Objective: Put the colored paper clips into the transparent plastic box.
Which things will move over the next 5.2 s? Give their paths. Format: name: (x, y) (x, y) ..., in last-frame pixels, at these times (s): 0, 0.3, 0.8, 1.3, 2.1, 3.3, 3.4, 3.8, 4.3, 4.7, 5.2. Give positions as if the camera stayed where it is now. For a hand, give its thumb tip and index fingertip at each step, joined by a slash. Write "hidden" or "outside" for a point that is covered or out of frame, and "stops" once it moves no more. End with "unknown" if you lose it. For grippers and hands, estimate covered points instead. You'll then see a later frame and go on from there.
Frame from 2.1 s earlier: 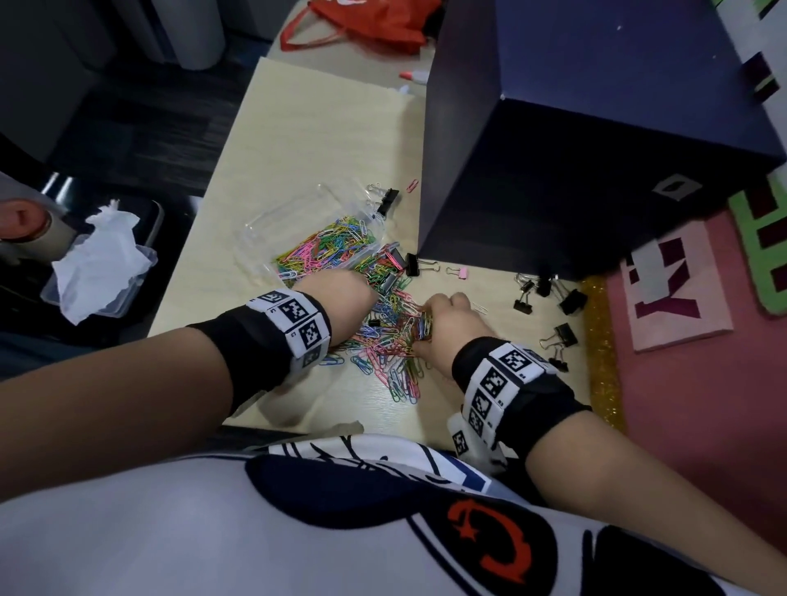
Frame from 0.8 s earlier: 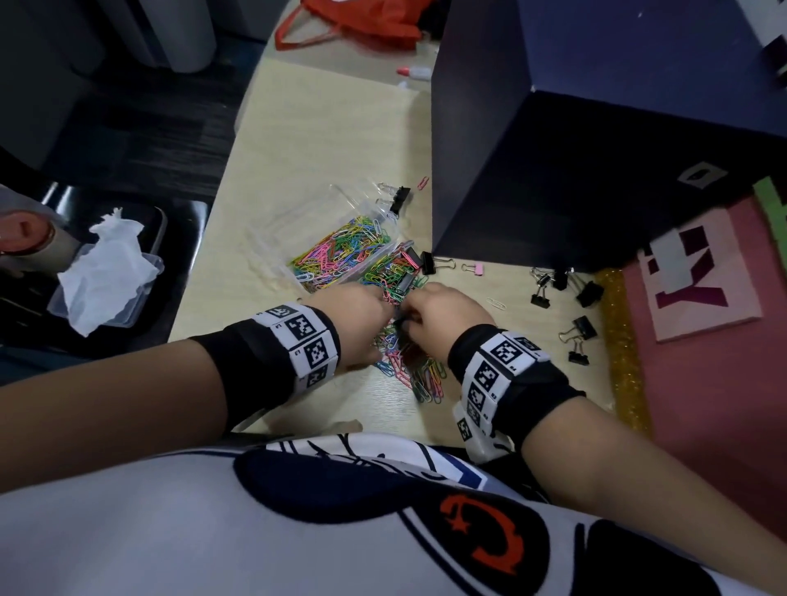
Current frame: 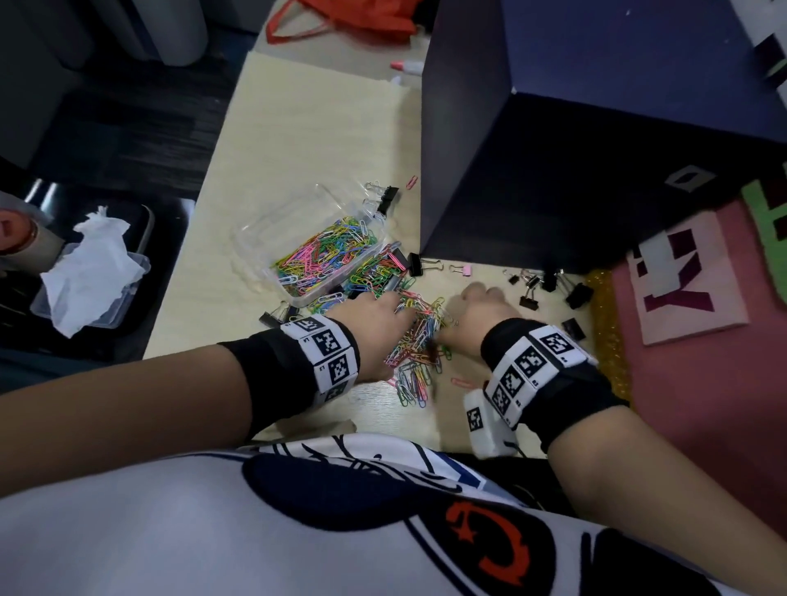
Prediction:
bunch of colored paper clips: (414, 338) (401, 332) (356, 321) (356, 321) (379, 315) (335, 319) (335, 319) (378, 322) (340, 324) (340, 330) (390, 336)
black binder clip: hidden hidden hidden hidden hidden hidden hidden hidden hidden (394, 306) (411, 317)
left hand: (391, 371)/(404, 315) (378, 320)/(387, 311) (360, 267)/(357, 253) (319, 267)/(325, 239) (339, 365)/(355, 336) (324, 264)/(331, 251) (334, 287)/(344, 276) (331, 357)/(360, 341) (304, 327)/(325, 319) (315, 318)/(331, 312) (350, 303)/(361, 296)
right hand: (437, 326)/(469, 294) (396, 362)/(407, 307) (416, 295)/(412, 288) (385, 266)/(399, 266) (405, 335)/(396, 308) (395, 248)/(404, 233) (422, 285)/(428, 274) (420, 369)/(437, 321) (382, 313)/(372, 273) (389, 312)/(393, 294) (420, 326)/(420, 300)

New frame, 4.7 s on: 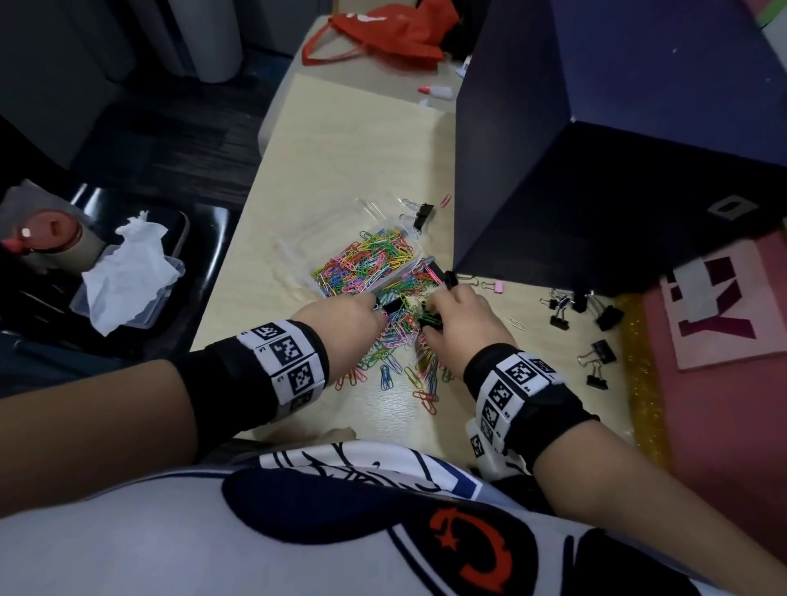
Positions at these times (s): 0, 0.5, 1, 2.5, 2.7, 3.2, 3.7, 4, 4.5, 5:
bunch of colored paper clips: (397, 338) (442, 346) (474, 359) stops
black binder clip: (450, 279) (450, 279) (450, 279) (450, 279) (450, 279) (450, 279) (450, 279) (450, 279) (437, 307) (468, 301)
black binder clip: (430, 320) (445, 330) (507, 312) (537, 300) stops
left hand: (354, 327)/(368, 322) (387, 314)/(397, 308) (387, 314)/(394, 302) (423, 336)/(433, 321) (413, 335)/(421, 324) (434, 333)/(440, 316) (427, 344)/(429, 317) (409, 328)/(406, 305) (417, 308)/(411, 289) (433, 297)/(423, 278)
right hand: (424, 325)/(427, 307) (453, 340)/(454, 314) (499, 317)/(497, 299) (470, 310)/(442, 270) (469, 305)/(450, 287) (484, 312)/(462, 285) (459, 315)/(431, 284) (449, 326)/(426, 311) (456, 297)/(445, 286) (472, 305)/(469, 294)

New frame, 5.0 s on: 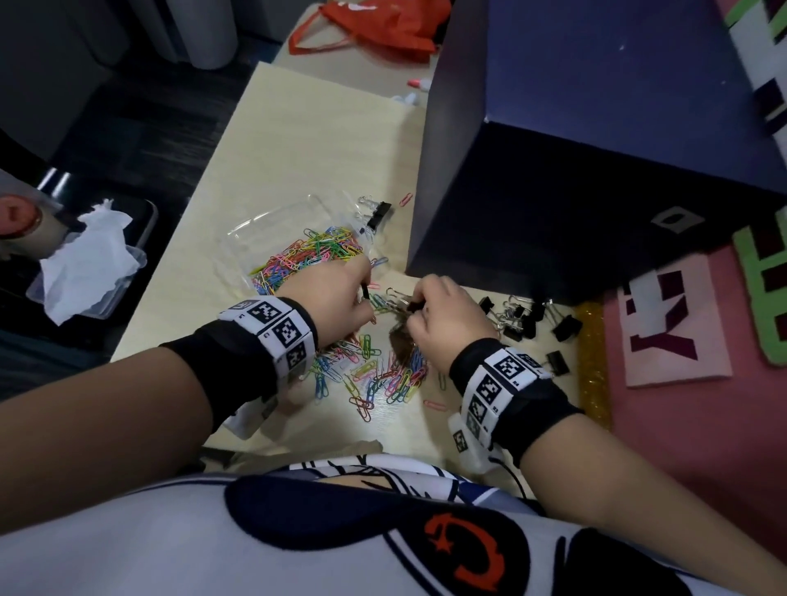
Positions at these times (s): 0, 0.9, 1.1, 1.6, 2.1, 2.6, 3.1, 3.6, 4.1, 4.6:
bunch of colored paper clips: (375, 362) (398, 376) (377, 364) (299, 355) stops
black binder clip: (412, 306) (488, 311) (488, 311) hidden hidden hidden hidden hidden hidden hidden
small black binder clip: hidden hidden hidden (313, 307) (313, 307) (318, 310) (333, 308) (446, 319) hidden hidden
black binder clip: hidden hidden hidden (261, 348) (266, 347) (272, 339) (281, 345) (326, 317) (441, 292) (441, 292)
left hand: (372, 300)/(365, 281) (394, 380)/(412, 342) (369, 344)/(388, 318) (285, 270)/(293, 260) (266, 343)/(282, 321) (260, 340)/(263, 324) (267, 333)/(285, 319) (333, 323)/(311, 303) (351, 299)/(369, 296) (241, 337)/(254, 314)
right hand: (415, 310)/(415, 298) (425, 332)/(417, 310) (407, 318)/(397, 308) (373, 316)/(352, 288) (374, 320)/(342, 288) (323, 315)/(311, 299) (335, 305)/(342, 301) (458, 320)/(449, 314) (467, 327)/(481, 302) (286, 364)/(285, 334)

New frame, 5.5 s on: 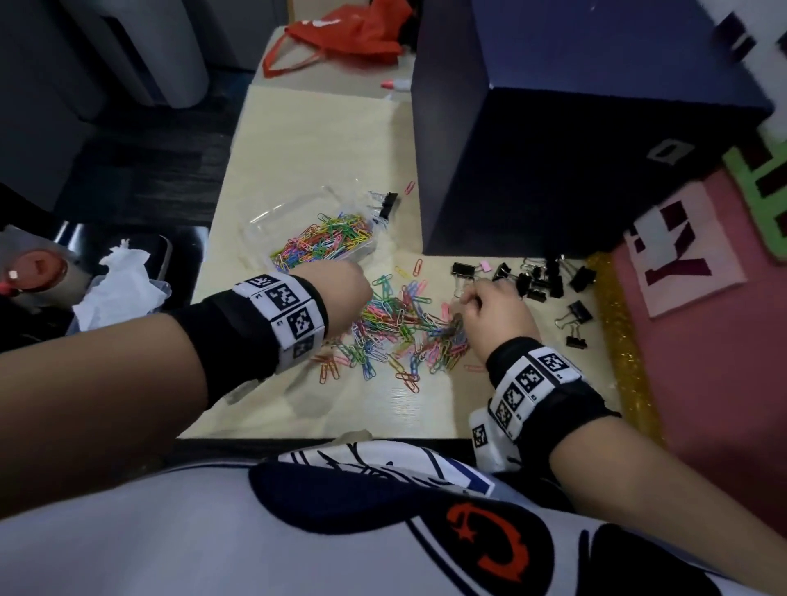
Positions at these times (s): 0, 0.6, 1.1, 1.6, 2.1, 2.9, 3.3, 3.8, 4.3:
transparent plastic box: (310, 231) (310, 231) (310, 231) (307, 226) (292, 217) stops
black binder clip: hidden hidden hidden hidden (276, 329) (305, 304) (320, 292) (457, 243) hidden
black binder clip: (385, 211) (385, 211) (385, 211) (385, 211) (385, 211) (393, 275) (418, 269) (521, 286) hidden
left hand: (343, 306)/(347, 307) (412, 287)/(424, 258) (411, 315)/(419, 281) (303, 266)/(315, 253) (267, 248)/(277, 243) (273, 309)/(279, 304) (317, 295)/(321, 286) (442, 263)/(459, 232) (355, 277)/(367, 240)
right hand: (472, 300)/(463, 298) (487, 313)/(463, 280) (472, 308)/(453, 269) (406, 297)/(379, 290) (392, 264)/(372, 237) (390, 276)/(388, 260) (414, 272)/(406, 261) (526, 292)/(539, 267) (403, 258)/(390, 237)

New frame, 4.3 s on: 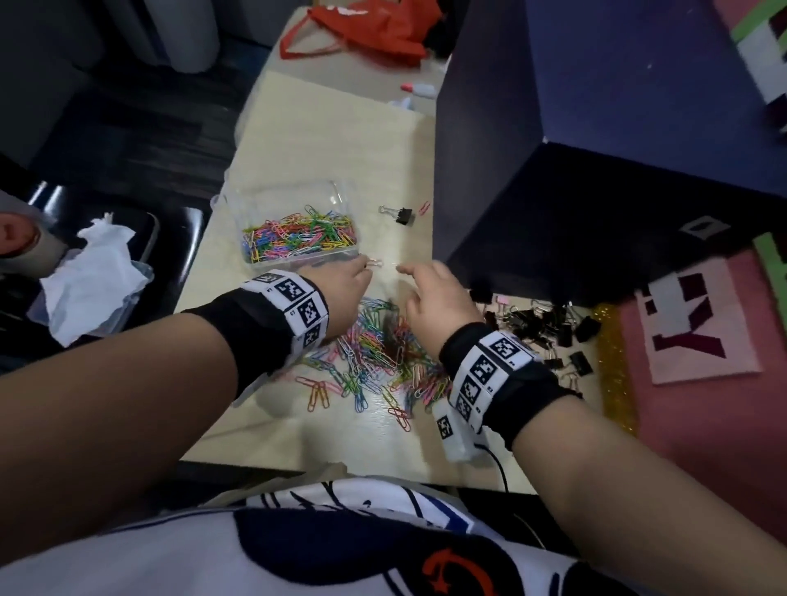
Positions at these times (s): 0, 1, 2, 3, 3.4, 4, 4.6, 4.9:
transparent plastic box: (295, 225) (295, 225) (295, 225) (295, 225) (292, 215) (350, 259) stops
bunch of colored paper clips: (381, 354) (381, 354) (381, 354) (362, 359) (344, 358) (404, 371) (391, 369) (386, 366)
black binder clip: (403, 216) (403, 216) (459, 284) hidden hidden hidden hidden hidden
small black binder clip: (368, 263) hidden hidden hidden (415, 297) stops
left hand: (358, 300)/(374, 261) (313, 294)/(317, 289) (352, 298)/(347, 293) (369, 292)/(368, 290) (336, 265)/(334, 243) (363, 338)/(384, 305) (337, 367)/(353, 339) (321, 293)/(327, 286)
right hand: (411, 289)/(400, 263) (398, 274)/(400, 279) (461, 291)/(462, 284) (420, 354)/(380, 316) (387, 334)/(356, 299) (473, 385)/(474, 339) (429, 382)/(437, 346) (450, 371)/(430, 319)

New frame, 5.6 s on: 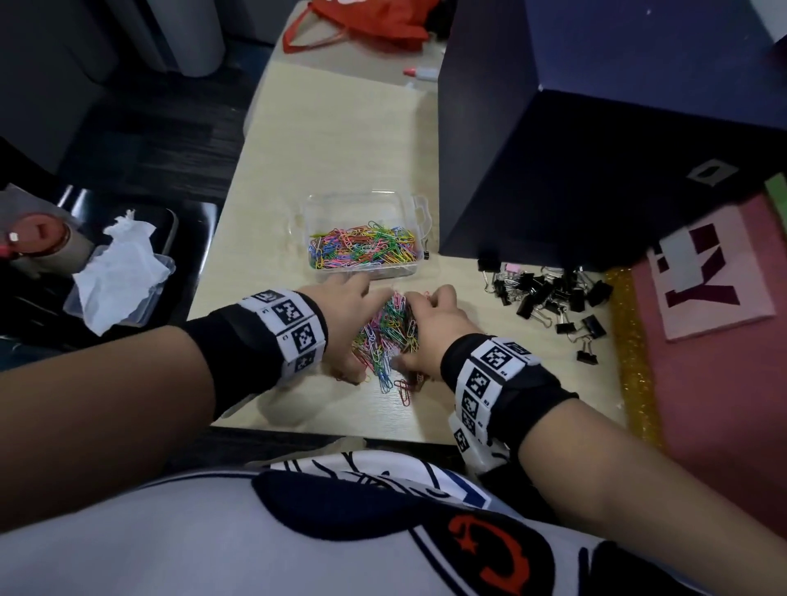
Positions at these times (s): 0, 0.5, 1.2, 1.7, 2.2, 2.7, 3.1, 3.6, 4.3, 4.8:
bunch of colored paper clips: (387, 334) (395, 311) (372, 239) (368, 244) (388, 324) (390, 320) (384, 315) (371, 239) (369, 241) (364, 244)
left hand: (363, 376)/(384, 293) (370, 312)/(369, 298) (351, 257)/(364, 223) (353, 274)/(361, 229) (359, 315)/(373, 281) (365, 353)/(373, 299) (362, 308)/(362, 302) (361, 239)/(358, 224) (333, 279)/(343, 254) (350, 317)/(356, 293)
right hand: (393, 360)/(409, 297) (419, 302)/(410, 290) (407, 252)/(370, 224) (401, 262)/(365, 227) (428, 324)/(434, 288) (391, 348)/(414, 280) (407, 316)/(392, 301) (377, 243)/(379, 221) (408, 252)/(388, 250) (373, 377)/(356, 312)

